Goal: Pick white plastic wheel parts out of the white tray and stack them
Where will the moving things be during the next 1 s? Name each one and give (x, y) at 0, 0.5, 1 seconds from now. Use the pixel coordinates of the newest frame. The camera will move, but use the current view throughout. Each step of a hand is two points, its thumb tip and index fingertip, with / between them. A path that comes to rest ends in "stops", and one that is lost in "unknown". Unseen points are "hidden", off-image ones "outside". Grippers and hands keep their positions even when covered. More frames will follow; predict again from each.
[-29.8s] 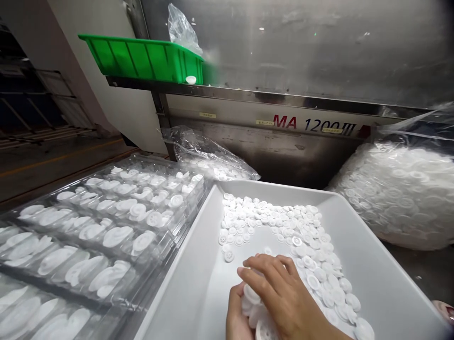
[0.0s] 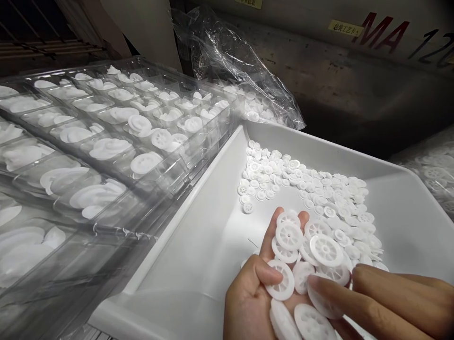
handful of white plastic wheels: (306, 276) (302, 277) (295, 271)
left hand: (281, 265)/(280, 210) (281, 261)/(292, 211) (277, 267)/(295, 224)

